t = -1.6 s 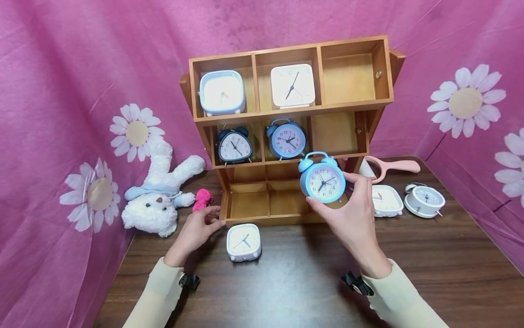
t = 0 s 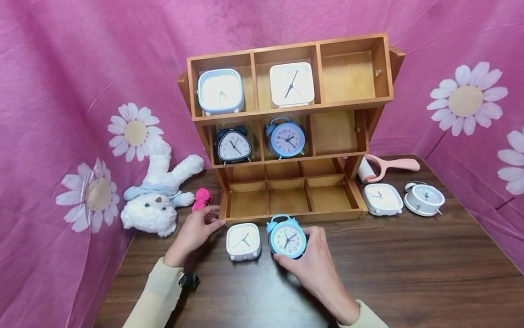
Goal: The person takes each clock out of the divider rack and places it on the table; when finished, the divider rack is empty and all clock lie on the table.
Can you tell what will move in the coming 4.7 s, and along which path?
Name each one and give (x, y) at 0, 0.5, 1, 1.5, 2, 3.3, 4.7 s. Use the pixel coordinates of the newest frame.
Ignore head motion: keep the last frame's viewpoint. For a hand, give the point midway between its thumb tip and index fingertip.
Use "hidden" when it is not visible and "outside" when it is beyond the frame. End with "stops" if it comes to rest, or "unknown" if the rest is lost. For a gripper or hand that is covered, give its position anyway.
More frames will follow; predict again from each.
right hand: (295, 247) (288, 251) (288, 251) (289, 237) (295, 215) (298, 163) (294, 140)

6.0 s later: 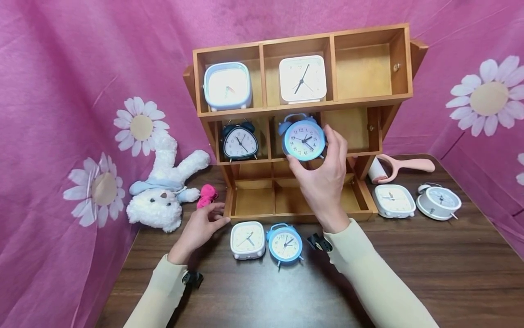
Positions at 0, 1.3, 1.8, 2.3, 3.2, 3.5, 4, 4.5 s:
light blue twin-bell alarm clock: (304, 140) (325, 168) (328, 182) (336, 200) (335, 241) (332, 244) (326, 247) (326, 247)
right hand: (313, 140) (334, 169) (338, 183) (345, 200) (345, 242) (341, 246) (336, 247) (336, 245)

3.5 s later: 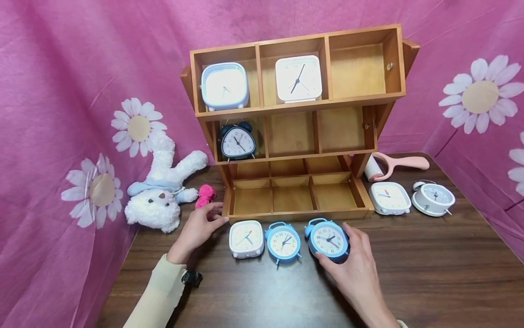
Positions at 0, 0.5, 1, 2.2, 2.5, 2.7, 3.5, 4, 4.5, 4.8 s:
right hand: (339, 243) (334, 244) (333, 242) (324, 222) (312, 211) (305, 204) (276, 173) (259, 162) (253, 154) (248, 148)

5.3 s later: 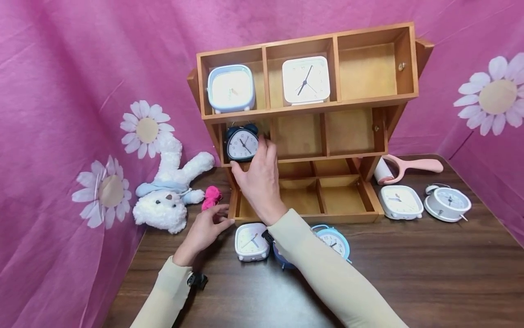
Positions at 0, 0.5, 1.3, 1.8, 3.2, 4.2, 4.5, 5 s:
dark teal triangular alarm clock: (243, 145) (241, 144) (244, 143) (245, 150) (315, 180) (375, 210) (380, 224) (379, 236)
right hand: (250, 147) (246, 145) (249, 145) (249, 152) (322, 184) (383, 216) (389, 231) (390, 242)

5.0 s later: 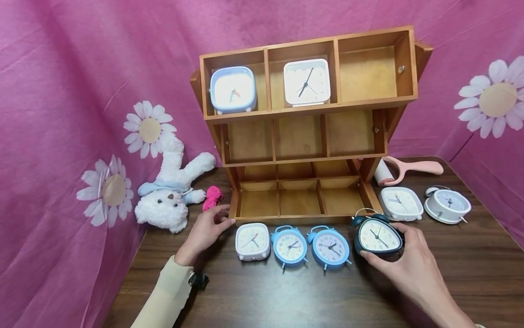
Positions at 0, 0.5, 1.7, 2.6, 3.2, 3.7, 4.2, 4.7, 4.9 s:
dark teal triangular alarm clock: (378, 237) (378, 245) (377, 248) stops
right hand: (389, 243) (387, 248) (388, 250) (386, 247) (388, 242) (389, 218) (366, 162) (333, 111) (325, 99)

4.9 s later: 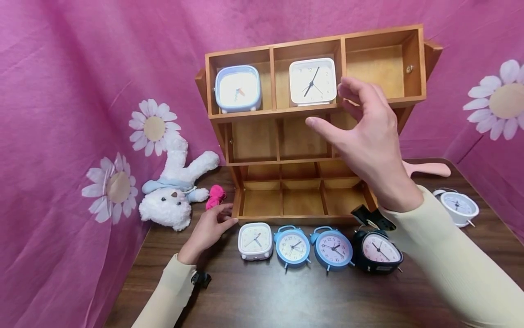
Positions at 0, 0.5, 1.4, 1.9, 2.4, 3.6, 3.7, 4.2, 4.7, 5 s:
white square alarm clock: (313, 82) (313, 82) (308, 82) (307, 81) (307, 78) (344, 88) (351, 91) (376, 112) (409, 142) (426, 163)
right hand: (331, 98) (323, 82) (314, 77) (311, 74) (312, 70) (351, 76) (357, 81) (386, 101) (423, 134) (443, 158)

